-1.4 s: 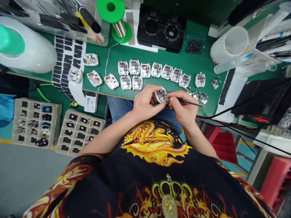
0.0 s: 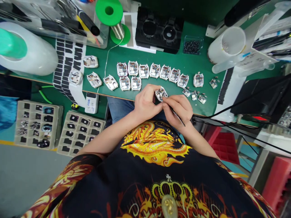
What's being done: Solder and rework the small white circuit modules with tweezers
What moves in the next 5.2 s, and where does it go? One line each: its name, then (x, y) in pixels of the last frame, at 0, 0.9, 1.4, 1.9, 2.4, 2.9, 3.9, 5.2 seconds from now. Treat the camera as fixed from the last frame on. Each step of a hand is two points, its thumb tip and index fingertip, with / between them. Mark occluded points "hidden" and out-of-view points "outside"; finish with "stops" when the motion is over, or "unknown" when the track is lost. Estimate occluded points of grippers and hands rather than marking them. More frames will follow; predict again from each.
black tweezers: (174, 113) (178, 110) (184, 110) (180, 110) (179, 111) (176, 111) (182, 108) (180, 112)
right hand: (164, 105)/(162, 99) (167, 104)/(163, 99) (172, 104)/(168, 102) (169, 104)/(165, 100) (167, 105)/(163, 102) (164, 105)/(159, 101) (171, 103)/(170, 99) (170, 107)/(167, 101)

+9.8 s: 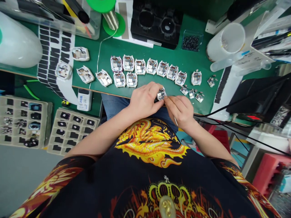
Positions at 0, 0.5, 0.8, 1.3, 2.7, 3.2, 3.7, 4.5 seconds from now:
black tweezers: (172, 111) (171, 111) (171, 111) (169, 112) (169, 112) (169, 112) (184, 111) (180, 106)
right hand: (166, 105)/(162, 98) (167, 106)/(162, 98) (167, 107)/(161, 98) (168, 106)/(161, 98) (168, 107)/(160, 100) (168, 108)/(160, 101) (176, 105)/(172, 98) (171, 102)/(168, 99)

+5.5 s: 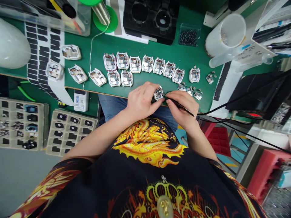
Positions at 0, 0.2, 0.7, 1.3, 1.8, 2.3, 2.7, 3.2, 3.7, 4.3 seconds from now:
white watch casing: (158, 94) (158, 94) (158, 94) (159, 93) (159, 93) (160, 94) (161, 93) (159, 93) (156, 92) (154, 89)
black tweezers: (178, 105) (178, 105) (178, 104) (177, 99) (176, 101) (169, 111) (167, 112) (186, 109) (188, 105) (182, 104)
small circuit board: (158, 94) (158, 94) (158, 94) (159, 93) (159, 93) (160, 94) (161, 93) (159, 93) (156, 92) (154, 89)
right hand: (169, 101)/(165, 97) (169, 101)/(165, 97) (168, 100)/(164, 97) (166, 95)/(163, 96) (165, 98)/(162, 96) (165, 105)/(157, 99) (165, 106)/(159, 101) (174, 102)/(170, 98) (175, 99)/(174, 96) (172, 99)/(169, 94)

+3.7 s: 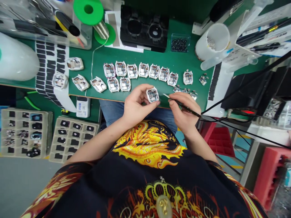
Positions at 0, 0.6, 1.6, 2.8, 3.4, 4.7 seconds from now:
white watch casing: (152, 94) (150, 93) (153, 97) (154, 101) (156, 105) (152, 110)
black tweezers: (182, 105) (177, 105) (179, 107) (179, 105) (182, 110) (177, 115)
small circuit board: (152, 94) (150, 92) (153, 97) (154, 101) (156, 105) (152, 110)
left hand: (160, 104)/(152, 88) (160, 97)/(152, 93) (162, 100)/(159, 91) (157, 108)/(159, 94) (152, 99)/(159, 97) (147, 103)/(159, 107)
right hand: (170, 100)/(168, 98) (168, 100)/(165, 96) (168, 101)/(163, 102) (165, 100)/(163, 100) (166, 105)/(164, 105) (162, 110)/(160, 110)

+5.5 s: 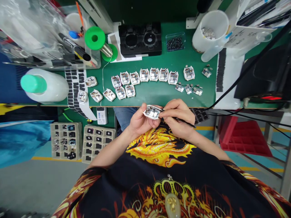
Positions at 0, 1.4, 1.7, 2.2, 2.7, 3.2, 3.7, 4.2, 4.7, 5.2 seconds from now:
black tweezers: (178, 119) (181, 118) (181, 119) (176, 127) (180, 128) (179, 125) (177, 128) (176, 128) (176, 126) (187, 118)
small circuit board: (152, 112) (153, 110) (155, 111) (154, 110) (153, 112) (155, 111) (154, 108) (156, 109) (157, 110) (170, 96)
left hand: (146, 100)/(160, 109) (145, 103)/(159, 105) (148, 105)/(159, 104) (149, 103)/(158, 104) (146, 106)/(158, 107) (150, 107)/(158, 105) (149, 103)/(157, 104) (151, 105)/(159, 104) (151, 106)/(159, 104) (147, 99)/(158, 101)
right hand: (163, 116)/(158, 116) (166, 118)/(162, 116) (167, 117)/(162, 119) (163, 121)/(158, 123) (167, 122)/(160, 124) (167, 120)/(160, 122) (166, 120)/(161, 121) (165, 120)/(159, 120) (164, 122)/(157, 120) (176, 111)/(173, 105)

